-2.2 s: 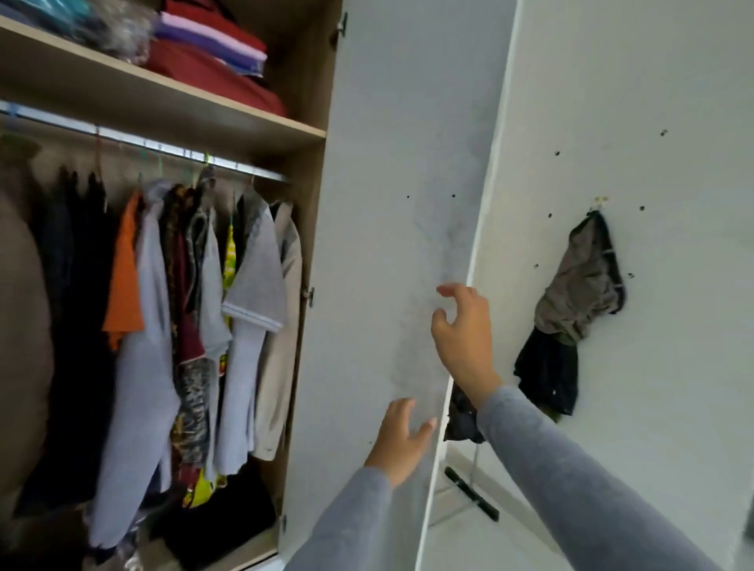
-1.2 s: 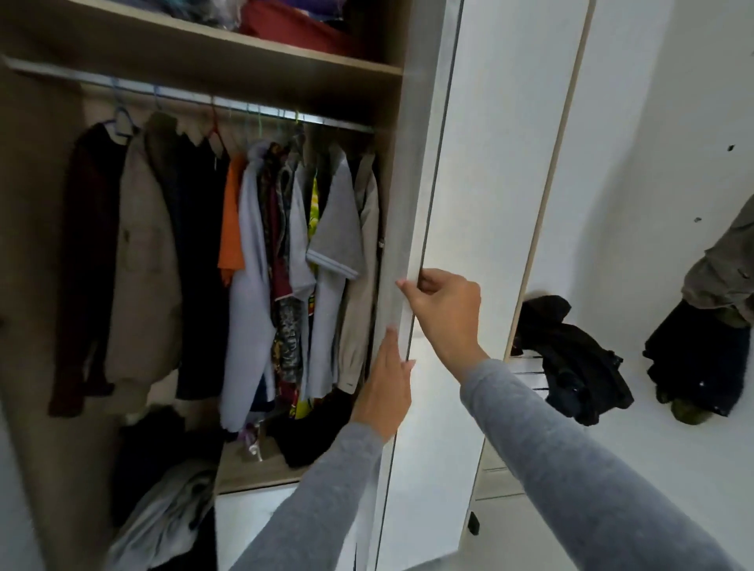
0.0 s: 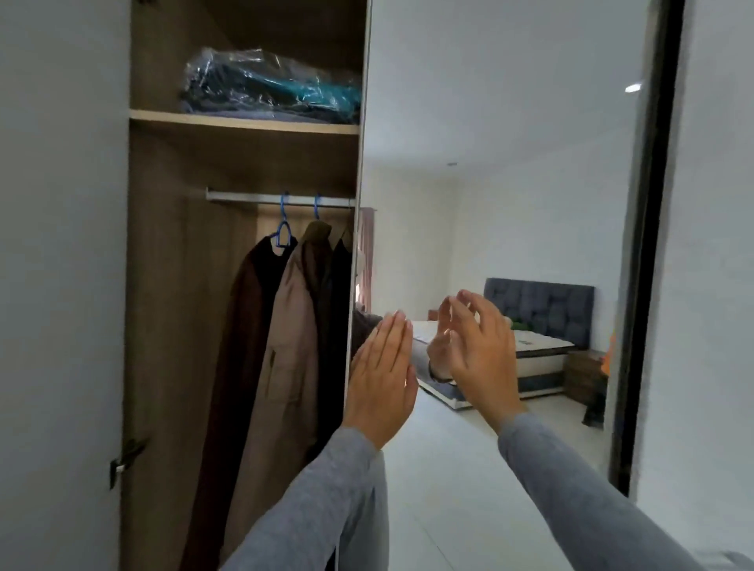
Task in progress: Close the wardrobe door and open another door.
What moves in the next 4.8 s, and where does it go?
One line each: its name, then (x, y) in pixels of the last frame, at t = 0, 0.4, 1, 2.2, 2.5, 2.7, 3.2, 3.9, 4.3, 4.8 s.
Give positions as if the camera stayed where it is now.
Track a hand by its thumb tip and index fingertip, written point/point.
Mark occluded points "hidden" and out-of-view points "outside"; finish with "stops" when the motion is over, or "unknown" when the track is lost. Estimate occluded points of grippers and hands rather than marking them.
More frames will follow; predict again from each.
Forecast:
mirrored wardrobe door: (495, 294) (490, 289) (486, 308) hidden hidden hidden (491, 336) stops
white wardrobe door with blue sticker: (61, 294) (61, 294) (61, 294) (61, 294) (30, 266) (67, 284) (152, 343) (225, 363) (236, 352) (238, 340)
left hand: (408, 364)/(404, 322) (404, 339)/(396, 307) (403, 342)/(396, 309) outside outside outside outside/(59, 399) (229, 372)/(208, 334) (266, 350)/(253, 315) (291, 344)/(282, 313)
right hand: (451, 328)/(452, 299) (450, 340)/(460, 307) (451, 342)/(460, 311) outside outside outside outside (247, 326)/(249, 282) (297, 323)/(298, 272) (319, 314)/(327, 276)

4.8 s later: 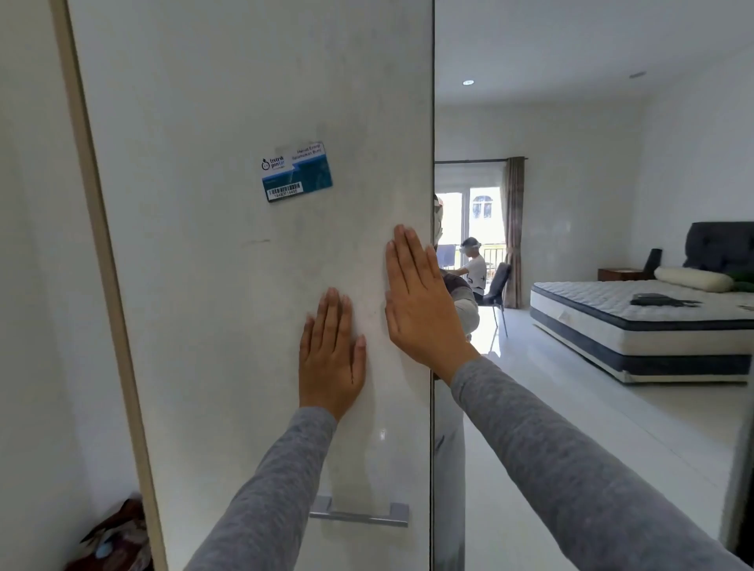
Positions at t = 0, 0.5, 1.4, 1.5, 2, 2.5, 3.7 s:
left hand: (357, 332)/(339, 294) (354, 333)/(339, 295) (343, 339)/(335, 295) (348, 350)/(334, 306) (547, 459)/(529, 437) outside outside
right hand: (392, 290)/(395, 241) (380, 280)/(393, 238) (409, 330)/(385, 287) (411, 366)/(394, 334) (634, 477)/(614, 440) outside outside

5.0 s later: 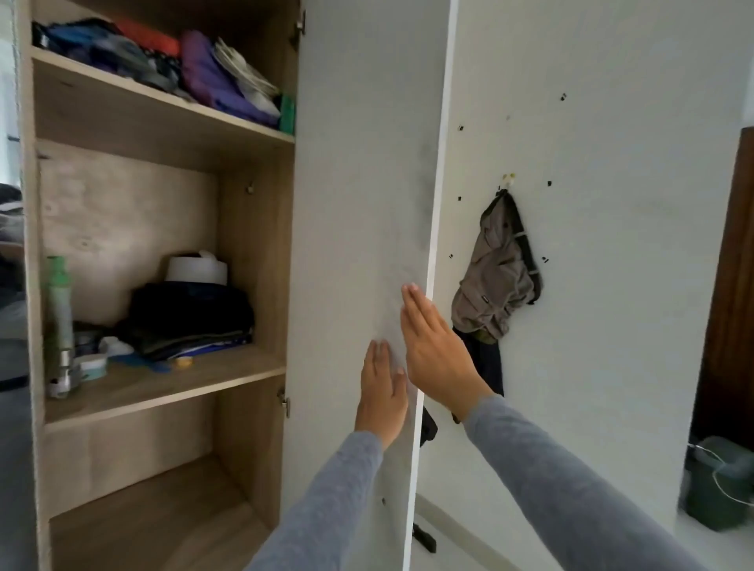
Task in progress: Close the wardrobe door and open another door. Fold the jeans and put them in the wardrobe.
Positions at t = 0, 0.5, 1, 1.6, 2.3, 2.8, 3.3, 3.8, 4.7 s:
plain white wardrobe door: (359, 271) (386, 274) (394, 292) (391, 307) (311, 382) hidden hidden hidden hidden
left hand: (400, 362)/(380, 335) (442, 364)/(423, 335) (452, 363)/(427, 336) (421, 386)/(398, 355) outside unknown
right hand: (404, 353)/(411, 304) (457, 347)/(447, 325) (453, 347)/(439, 318) (424, 371)/(411, 341) (70, 475)/(61, 451) unknown

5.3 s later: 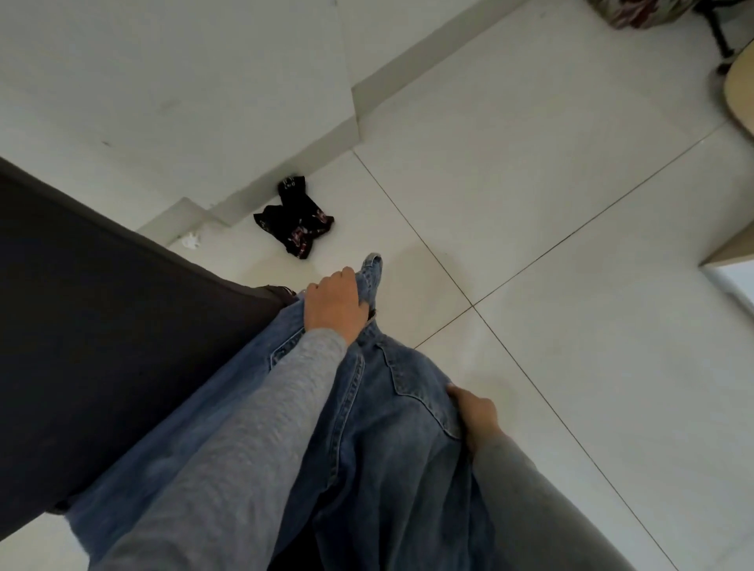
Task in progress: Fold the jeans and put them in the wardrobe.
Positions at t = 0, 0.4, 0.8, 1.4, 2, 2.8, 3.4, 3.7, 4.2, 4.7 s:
blue jeans: (377, 447) (402, 438) hidden hidden hidden hidden hidden hidden hidden hidden
left hand: (363, 291)/(349, 276) (356, 284)/(346, 270) (186, 360)/(181, 394) unknown
right hand: (441, 389)/(446, 407) (498, 320)/(490, 320) (577, 390)/(543, 360) unknown

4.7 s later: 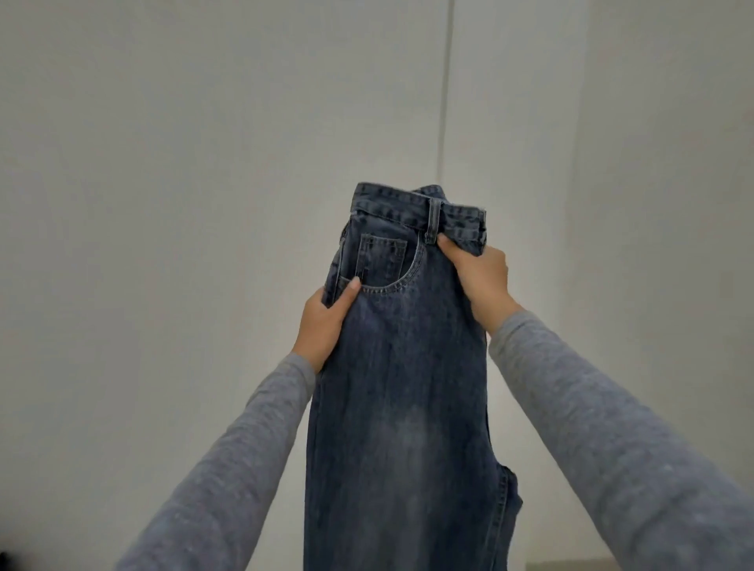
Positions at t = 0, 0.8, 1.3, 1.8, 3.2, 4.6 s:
blue jeans: (403, 412) (425, 449) (484, 464) (482, 445) (440, 494) (496, 548)
left hand: (359, 279)/(360, 284) (360, 310)/(371, 328) (429, 453)/(443, 453) (440, 349)/(448, 357) (403, 362)/(411, 368) (448, 422)/(436, 426)
right hand: (436, 233)/(443, 242) (460, 299)/(456, 312) (515, 307)/(521, 328) (549, 349)/(545, 336) (541, 420)/(544, 433) (577, 403)/(581, 403)

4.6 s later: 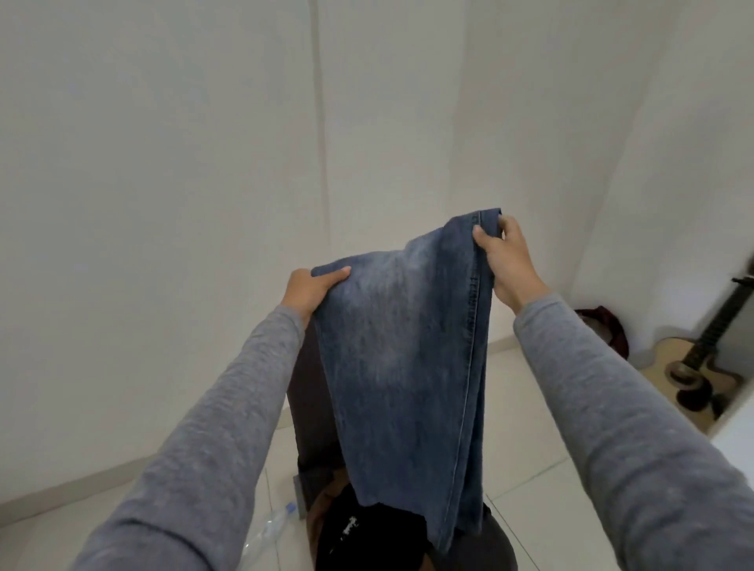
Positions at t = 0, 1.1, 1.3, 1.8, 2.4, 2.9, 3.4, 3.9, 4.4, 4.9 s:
blue jeans: (403, 365) (373, 354) (384, 363) (412, 385) (467, 347) (450, 342) (400, 379) (448, 347) (368, 452) (379, 461)
left hand: (351, 268)/(339, 275) (325, 247)/(324, 255) (333, 253)/(330, 259) (360, 273)/(364, 275) (431, 266)/(426, 280) (435, 288)/(446, 269) (424, 315)/(423, 307) (447, 288)/(443, 288) (314, 442)/(320, 438) (334, 445)/(336, 441)
right hand: (475, 226)/(478, 225) (468, 267)/(485, 259) (473, 274)/(490, 266) (497, 282)/(499, 279) (563, 301)/(569, 296) (530, 324)/(545, 296) (491, 382)/(490, 376) (534, 358)/(530, 344) (350, 535)/(352, 519) (367, 545)/(368, 529)

